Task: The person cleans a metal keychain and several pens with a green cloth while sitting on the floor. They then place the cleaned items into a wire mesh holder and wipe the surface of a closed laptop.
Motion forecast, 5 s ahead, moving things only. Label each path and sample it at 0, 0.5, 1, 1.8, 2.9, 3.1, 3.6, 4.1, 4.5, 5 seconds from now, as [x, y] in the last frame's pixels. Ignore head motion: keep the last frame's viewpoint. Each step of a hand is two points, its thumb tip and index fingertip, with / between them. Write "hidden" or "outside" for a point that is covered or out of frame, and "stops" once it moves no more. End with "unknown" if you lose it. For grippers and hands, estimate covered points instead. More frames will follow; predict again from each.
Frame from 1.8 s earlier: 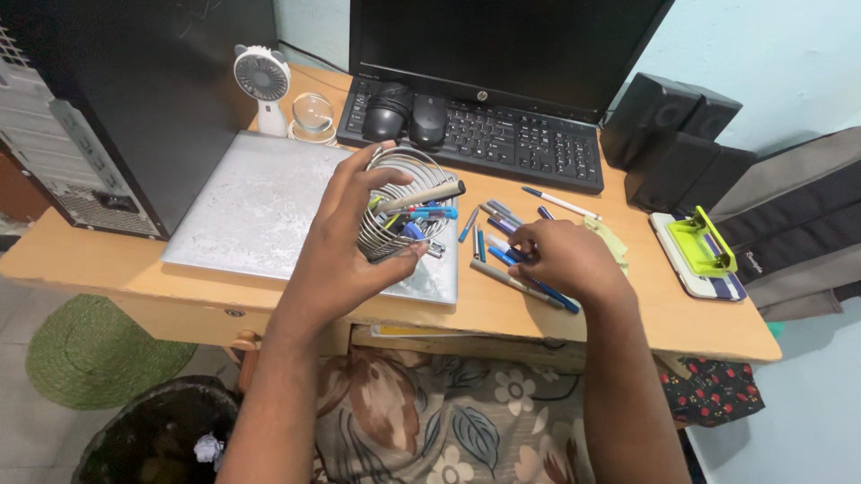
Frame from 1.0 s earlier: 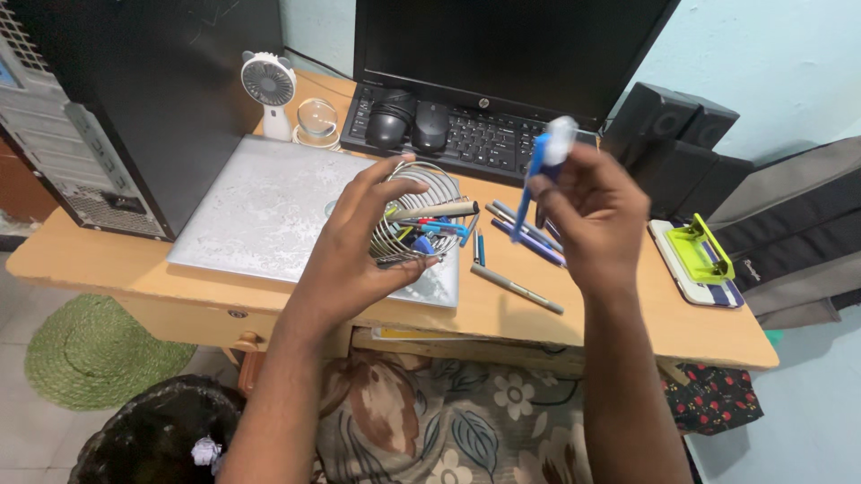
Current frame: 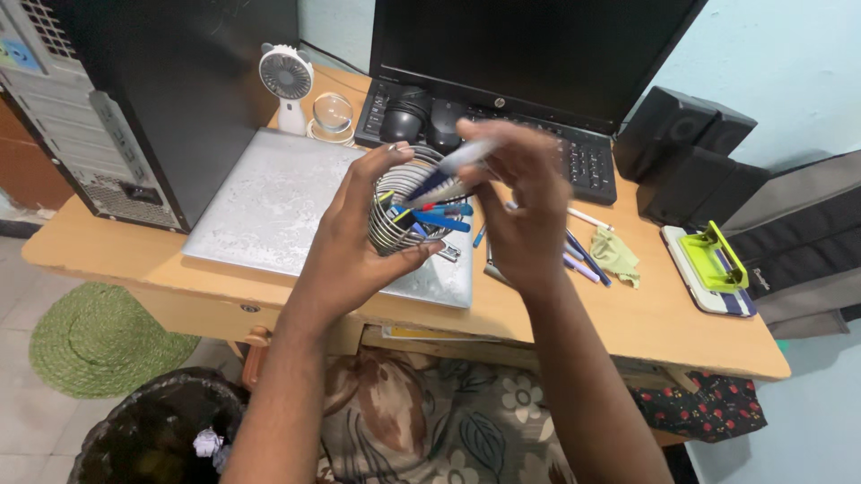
wire pen holder: [414, 202] [422, 209] [427, 214] [425, 211] [420, 210] [422, 213] [435, 230] [441, 232] [441, 231] [432, 220]
blue pen and white-capped marker: [437, 191] [434, 201] [446, 219] [443, 215] [435, 209] [438, 216] [452, 249] [457, 248] [455, 234] [441, 233]
gray marker pen: [495, 273] [495, 273] [502, 278] [565, 196] [537, 172] [535, 169] [463, 234] [469, 239] hidden hidden
silver-blue pen: [530, 221] [530, 221] [530, 221] [530, 221] [553, 205] [511, 178] [467, 217] [476, 227] [483, 233] [470, 231]
navy blue pen: [538, 245] [538, 245] [538, 245] [538, 245] [538, 245] [538, 245] [538, 245] [538, 245] [529, 249] [568, 181]
left hand: [445, 251]/[406, 149] [444, 262]/[428, 161] [449, 268]/[438, 168] [449, 269]/[414, 146] [453, 268]/[401, 145] [455, 275]/[402, 138] [455, 292]/[441, 155] [458, 289]/[455, 166] [463, 293]/[451, 167] [443, 279]/[419, 145]
right hand: [463, 172]/[505, 135] [466, 224]/[476, 208] [509, 291]/[502, 259] [551, 194]/[554, 171] [554, 196]/[553, 174] [557, 195]/[561, 174] [511, 227]/[506, 206] [500, 216]/[511, 204] [527, 241]/[533, 220] [574, 199]/[595, 174]

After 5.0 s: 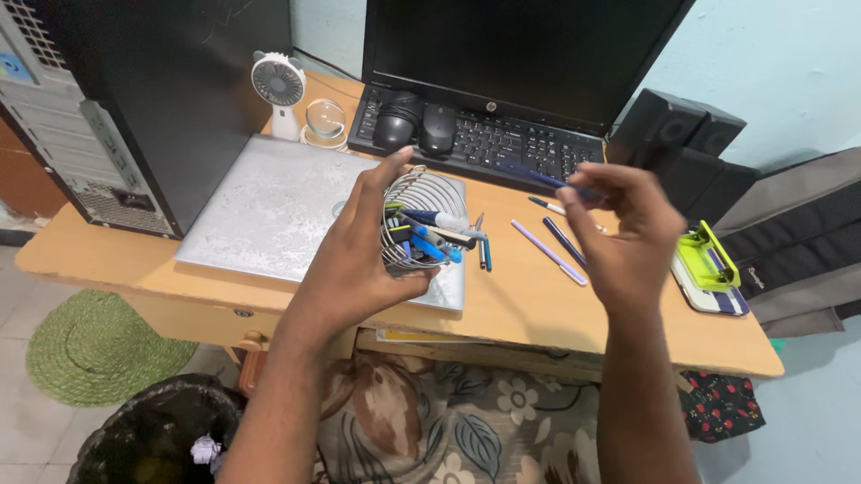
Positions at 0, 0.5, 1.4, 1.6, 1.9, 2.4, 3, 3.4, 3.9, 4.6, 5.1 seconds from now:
wire pen holder: [421, 222] [421, 224] [422, 221] [429, 213] [448, 236] [432, 234] [410, 237] [411, 232] [433, 256] [423, 243] [374, 251]
navy blue pen: [549, 180] [441, 209] [468, 211] [470, 210] hidden hidden hidden hidden hidden hidden hidden
short teal and black pen: [486, 254] [486, 254] [506, 242] [530, 182] [523, 172] [445, 226] [422, 235] [422, 227] [447, 254] hidden hidden
thin blue and silver tool: [478, 225] [478, 225] [478, 225] [478, 225] [483, 230] [489, 236] [494, 241] [502, 242] [500, 223] hidden hidden
lavender pen: [548, 253] [548, 253] [548, 253] [548, 253] [548, 253] [548, 253] [548, 253] [548, 253] [548, 253] [542, 220] [626, 194]
left hand: [434, 279]/[407, 149] [448, 279]/[405, 157] [443, 255]/[390, 151] [468, 253]/[391, 150] [466, 287]/[430, 163] [451, 275]/[416, 157] [438, 292]/[406, 177] [439, 268]/[396, 160] [460, 296]/[423, 168] [452, 271]/[400, 154] [393, 265]/[340, 126]
right hand: [561, 199]/[581, 174] [501, 200]/[493, 174] [515, 246]/[512, 236] [521, 199]/[525, 157] [524, 172]/[553, 130] [502, 222]/[491, 203] [514, 266]/[487, 246] [502, 252]/[498, 235] [513, 221]/[540, 178] [560, 250]/[562, 230] [641, 199]/[735, 193]

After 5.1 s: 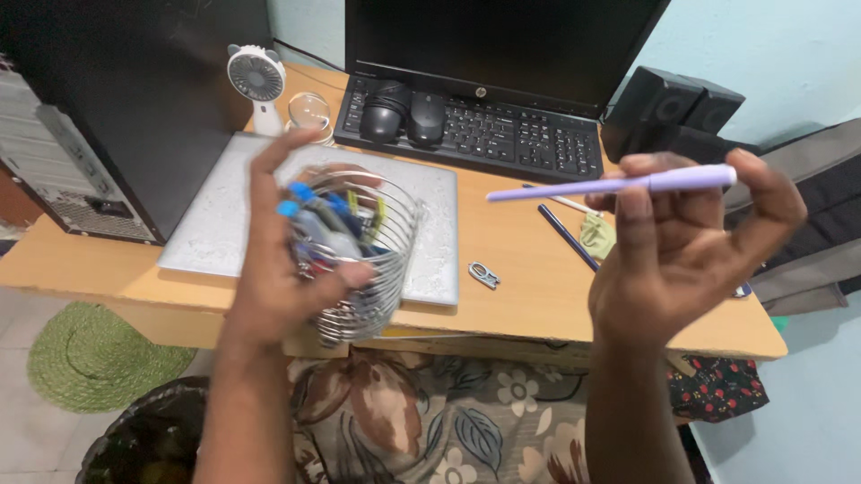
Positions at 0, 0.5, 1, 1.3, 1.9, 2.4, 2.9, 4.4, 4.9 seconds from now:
wire pen holder: [352, 253] [461, 271] [483, 268] [483, 268] [473, 259] [469, 258] [458, 248] [433, 226] [438, 220]
lavender pen: [612, 184] [476, 238] [530, 245] [497, 247] [504, 240] [495, 228] [480, 214] [441, 185] [454, 169]
dark blue pen with silver clip: [569, 238] [569, 238] [569, 238] [560, 231] [552, 225] [678, 218] [459, 241] [445, 222] [451, 203]
white pen with blue cap: [568, 202] [568, 202] [568, 202] [568, 202] [568, 202] [568, 202] [568, 202] [461, 226] [475, 214]
metal nail clipper: [484, 276] [484, 276] [484, 276] [484, 276] [484, 276] [484, 276] [484, 276] [484, 276] [503, 273]
left hand: [372, 266]/[311, 122] [491, 331]/[456, 178] [511, 314]/[460, 174] [515, 316]/[461, 176] [498, 303]/[447, 165] [499, 305]/[451, 165] [489, 292]/[432, 161] [475, 260]/[398, 147] [471, 258]/[405, 162]
right hand: [633, 186]/[732, 178] [478, 249]/[489, 211] [536, 217]/[566, 205] [534, 254]/[525, 230] [566, 244]/[565, 208] [605, 233]/[660, 174] [571, 163]/[566, 162] [504, 193]/[510, 155] [498, 285]/[494, 262]

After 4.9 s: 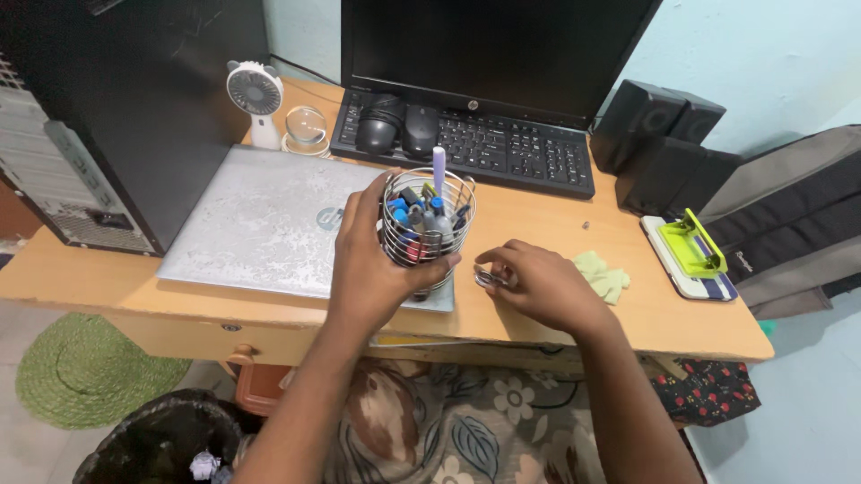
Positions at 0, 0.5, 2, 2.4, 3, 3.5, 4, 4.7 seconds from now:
wire pen holder: [425, 226] [541, 244] [526, 230] [523, 229] [536, 233] [532, 229] [527, 232] [524, 218]
lavender pen: [439, 176] [560, 202] [566, 222] [559, 223] [563, 213] stops
dark blue pen with silver clip: [436, 210] [555, 233] [530, 195] [528, 192] [533, 189] stops
metal nail clipper: [490, 277] [587, 212] [605, 188] [561, 194] [590, 189] [570, 192] hidden hidden
left hand: [458, 263]/[391, 171] [557, 286]/[508, 193] [527, 265]/[496, 188] [536, 258]/[493, 182] [554, 199]/[550, 191] [531, 209]/[494, 149] [510, 196]/[493, 161] [541, 245]/[498, 168]
right hand: [486, 289]/[482, 267] [576, 223]/[582, 199] [616, 189]/[629, 174] [572, 198]/[583, 178] [605, 187]/[617, 170] [580, 192]/[593, 176] [603, 204]/[602, 189] [596, 236]/[593, 221]

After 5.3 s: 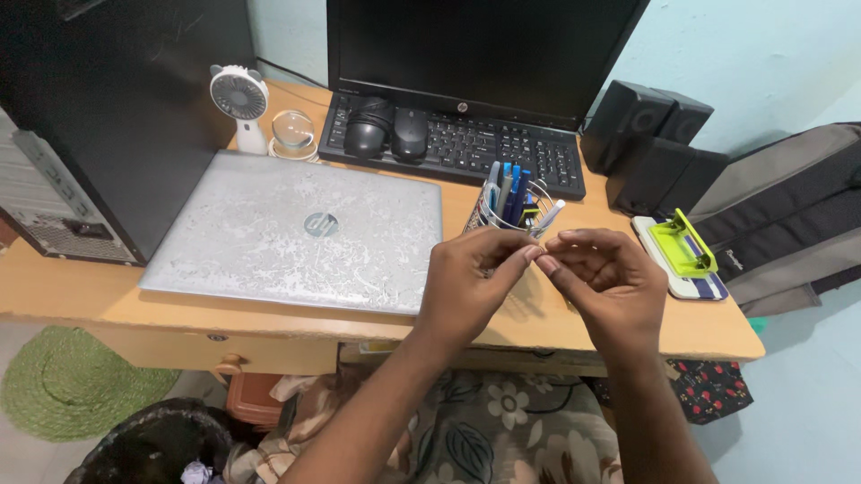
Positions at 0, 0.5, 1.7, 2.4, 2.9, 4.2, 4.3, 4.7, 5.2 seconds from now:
wire pen holder: [511, 218] [511, 218] [511, 218] [530, 219] [533, 219] [532, 224] [531, 227] [525, 219] [525, 219]
tiny metal piece: [541, 250] [523, 240] [532, 254] [539, 232] [544, 233] [539, 239] [534, 239] [537, 243] [534, 248]
left hand: [530, 254]/[532, 246] [515, 233]/[515, 234] [532, 241]/[529, 233] [534, 232]/[531, 222] [535, 234]/[534, 229] [527, 217]/[527, 212] [521, 216]/[524, 210] [512, 256]/[530, 235] [513, 262]/[527, 248]
right hand: [552, 267]/[566, 240] [555, 275]/[582, 270] [539, 267]/[532, 263] [558, 245]/[557, 247] [559, 237]/[560, 236] [546, 249]/[546, 239] [540, 252]/[542, 242] [547, 248]/[537, 241] [547, 249]/[538, 263]

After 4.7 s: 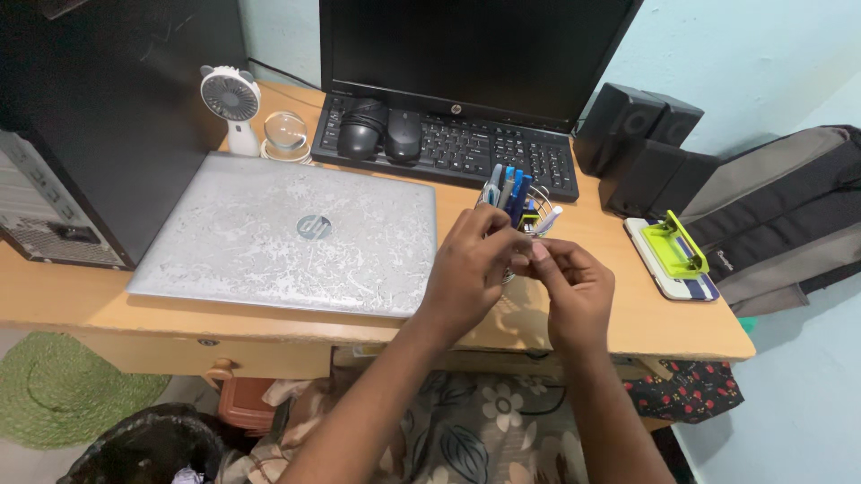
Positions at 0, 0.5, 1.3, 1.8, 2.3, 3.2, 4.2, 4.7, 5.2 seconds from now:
left hand: [505, 260]/[523, 239] [506, 266]/[520, 252] [503, 262]/[513, 246] [521, 244]/[520, 256] [523, 243]/[536, 252] [520, 256]/[515, 255] [515, 246]/[512, 243] [515, 247]/[509, 246] [522, 249]/[516, 243]
right hand: [540, 252]/[530, 245] [540, 253]/[531, 267] [533, 257]/[522, 271] [538, 257]/[520, 270] [538, 259]/[522, 275] [531, 258]/[520, 259] [516, 260]/[515, 258] [514, 261]/[518, 254] [518, 260]/[507, 259]

